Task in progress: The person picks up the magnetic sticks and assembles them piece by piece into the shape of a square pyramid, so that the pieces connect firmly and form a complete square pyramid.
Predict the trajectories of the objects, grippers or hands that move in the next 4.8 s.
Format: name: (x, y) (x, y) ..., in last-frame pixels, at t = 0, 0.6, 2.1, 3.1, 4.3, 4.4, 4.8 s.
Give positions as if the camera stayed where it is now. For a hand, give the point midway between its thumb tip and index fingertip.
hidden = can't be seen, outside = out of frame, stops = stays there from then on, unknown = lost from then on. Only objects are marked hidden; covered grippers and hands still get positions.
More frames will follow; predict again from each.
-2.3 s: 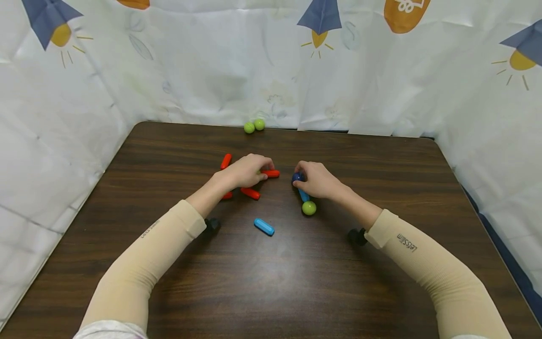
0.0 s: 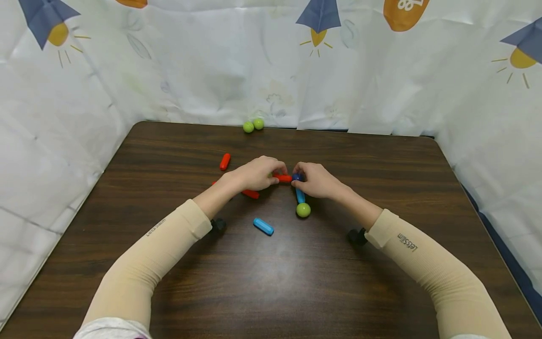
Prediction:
green magnetic ball: (303, 210) (303, 213) (299, 215) (294, 220) stops

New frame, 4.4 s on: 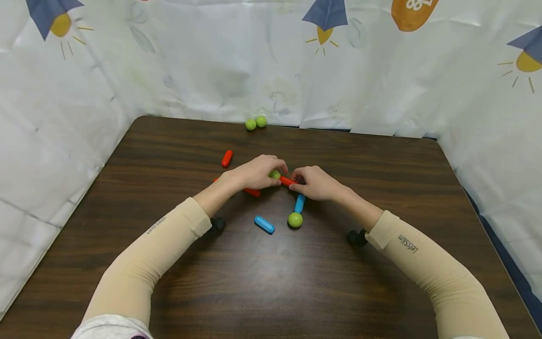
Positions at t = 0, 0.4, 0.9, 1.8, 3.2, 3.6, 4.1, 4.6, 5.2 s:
left hand: (276, 179) (274, 176) (271, 176) (269, 175) (267, 174) (261, 172) (255, 167) (251, 165) (248, 168)

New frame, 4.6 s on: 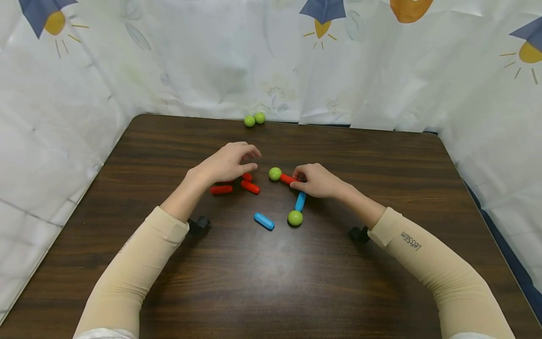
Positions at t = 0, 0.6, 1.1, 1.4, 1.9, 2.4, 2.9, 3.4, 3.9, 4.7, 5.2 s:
light blue magnetic stick: (301, 202) (301, 202) (301, 202) (301, 202) (301, 202) (301, 202) (300, 203) (297, 202) (289, 200) stops
green magnetic ball: (295, 218) (295, 218) (295, 218) (295, 218) (295, 218) (295, 218) (292, 219) (283, 212) (272, 206) (268, 203) (267, 200)
red magnetic stick: (288, 180) (288, 179) (288, 180) (288, 180) (287, 181) (287, 181) (291, 180) (298, 178) stops
green magnetic ball: (274, 173) (274, 173) (274, 173) (274, 173) (274, 173) (274, 173) (279, 172) (291, 168) (296, 167) (299, 169) (302, 168)
red magnetic stick: (251, 186) (251, 186) (251, 186) (251, 186) (251, 186) (251, 188) (256, 190) (268, 185) (277, 176) (285, 171) (289, 169)
left hand: (249, 162) (247, 165) (232, 165) (228, 169) (233, 180) (242, 190) (246, 195) (258, 187) (269, 177) (276, 171) (279, 168)
right hand: (284, 185) (284, 186) (284, 185) (284, 186) (284, 186) (284, 186) (287, 184) (290, 177) stops

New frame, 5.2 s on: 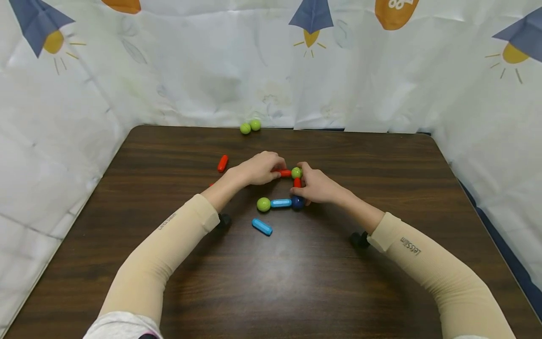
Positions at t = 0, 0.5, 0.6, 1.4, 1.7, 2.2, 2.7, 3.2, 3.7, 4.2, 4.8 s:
dark blue magnetic ball: (297, 203) (301, 201) (302, 201) (301, 201) (302, 201) (301, 202) (301, 202) (306, 201) stops
light blue magnetic stick: (281, 203) (285, 203) (285, 203) (285, 200) (286, 201) (285, 201) (285, 201) (290, 203) stops
green magnetic ball: (263, 204) (267, 204) (268, 205) (268, 200) (268, 200) (267, 201) (267, 202) (272, 205) stops
left hand: (275, 173) (265, 195) (266, 199) (264, 191) (257, 171) (252, 158) (247, 152) (247, 149) (248, 147) stops

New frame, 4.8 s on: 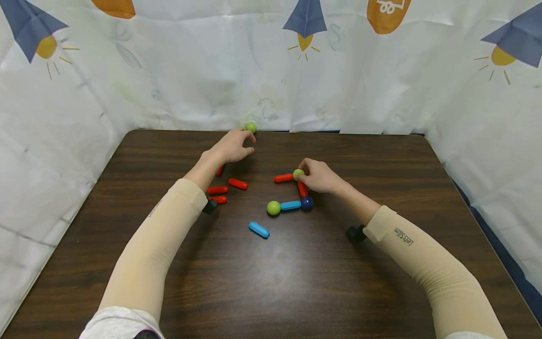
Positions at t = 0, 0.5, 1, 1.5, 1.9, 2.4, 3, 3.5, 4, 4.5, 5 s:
green magnetic ball: (241, 131) (241, 131) (241, 131) (241, 131) (241, 131) (241, 131) (239, 129) (230, 135) (222, 141) (229, 145) (242, 152)
left hand: (244, 146) (242, 144) (242, 144) (242, 145) (242, 147) (241, 145) (234, 135) (219, 134) (214, 139) (224, 144) (237, 152)

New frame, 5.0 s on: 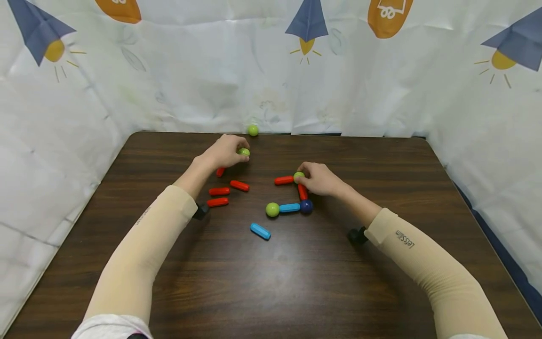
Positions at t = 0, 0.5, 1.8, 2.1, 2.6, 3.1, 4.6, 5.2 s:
green magnetic ball: (244, 153) (257, 161) (267, 169) (269, 171) (271, 172) stops
left hand: (239, 154) (252, 161) (262, 171) (264, 174) (267, 175) (269, 175) stops

